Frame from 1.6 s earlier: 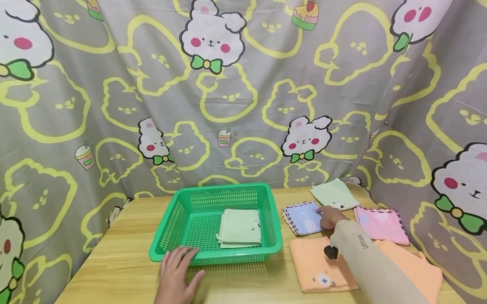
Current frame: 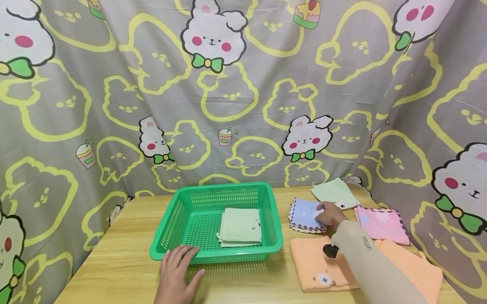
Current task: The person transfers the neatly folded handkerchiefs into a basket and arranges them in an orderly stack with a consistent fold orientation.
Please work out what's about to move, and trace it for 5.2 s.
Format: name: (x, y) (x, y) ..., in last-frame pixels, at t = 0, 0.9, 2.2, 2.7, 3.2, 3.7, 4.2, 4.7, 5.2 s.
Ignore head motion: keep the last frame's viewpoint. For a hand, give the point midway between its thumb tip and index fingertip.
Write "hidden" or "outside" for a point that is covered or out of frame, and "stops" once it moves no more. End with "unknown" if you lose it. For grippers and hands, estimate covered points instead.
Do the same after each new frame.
blue handkerchief with checkered trim: (308, 215) (306, 210) (307, 204) (306, 201) (305, 198) (304, 197) (302, 195) (301, 192) (299, 190)
right hand: (319, 216) (314, 205) (312, 197) (312, 193) (310, 190) (309, 188) (308, 185) (307, 183) (304, 181)

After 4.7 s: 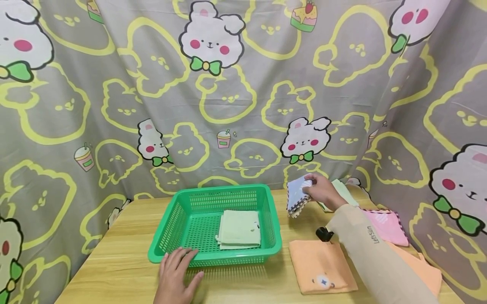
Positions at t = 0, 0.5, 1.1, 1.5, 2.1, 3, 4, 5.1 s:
blue handkerchief with checkered trim: (299, 193) (297, 192) (295, 190) (292, 190) (291, 187) (287, 184) (281, 181) (273, 183)
right hand: (305, 184) (303, 182) (300, 180) (298, 179) (296, 176) (293, 171) (287, 170) (278, 171)

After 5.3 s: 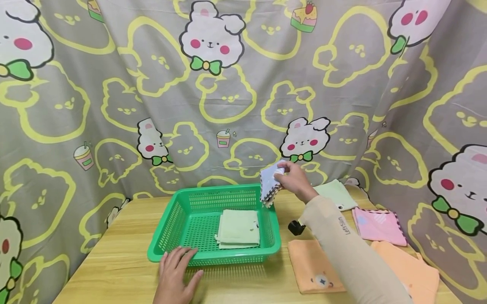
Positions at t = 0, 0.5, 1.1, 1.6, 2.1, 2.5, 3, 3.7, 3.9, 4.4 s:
blue handkerchief with checkered trim: (271, 182) (267, 184) (264, 185) (262, 188) (260, 190) (259, 190) (258, 192) (254, 197) stops
right hand: (277, 170) (272, 172) (269, 174) (267, 177) (265, 178) (264, 179) (263, 181) (259, 186) stops

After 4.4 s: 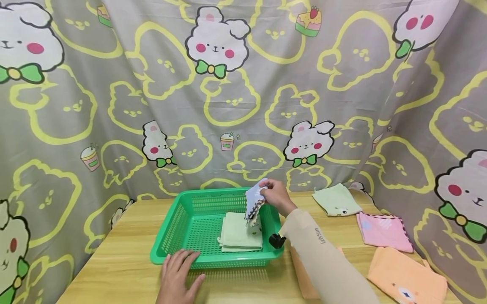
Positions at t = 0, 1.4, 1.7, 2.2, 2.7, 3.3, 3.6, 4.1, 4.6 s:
blue handkerchief with checkered trim: (256, 202) (246, 203) (245, 204) (243, 203) (239, 204) (233, 205) (233, 208) (236, 216) (238, 219)
right hand: (260, 191) (251, 191) (250, 192) (248, 192) (244, 193) (236, 199) (236, 200) (240, 208) (244, 211)

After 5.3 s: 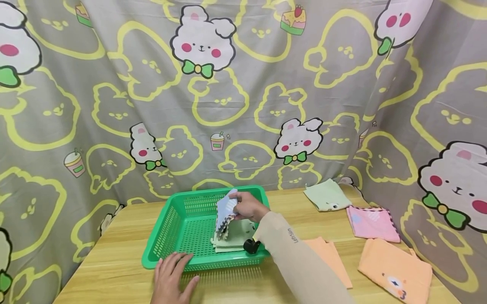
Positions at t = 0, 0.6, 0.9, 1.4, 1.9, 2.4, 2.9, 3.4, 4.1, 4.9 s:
blue handkerchief with checkered trim: (226, 211) (217, 207) (222, 218) (229, 220) (230, 221) (232, 220) stops
right hand: (231, 205) (220, 203) (224, 211) (233, 213) (236, 215) (239, 210) (240, 210) (240, 208) (242, 199) (282, 184)

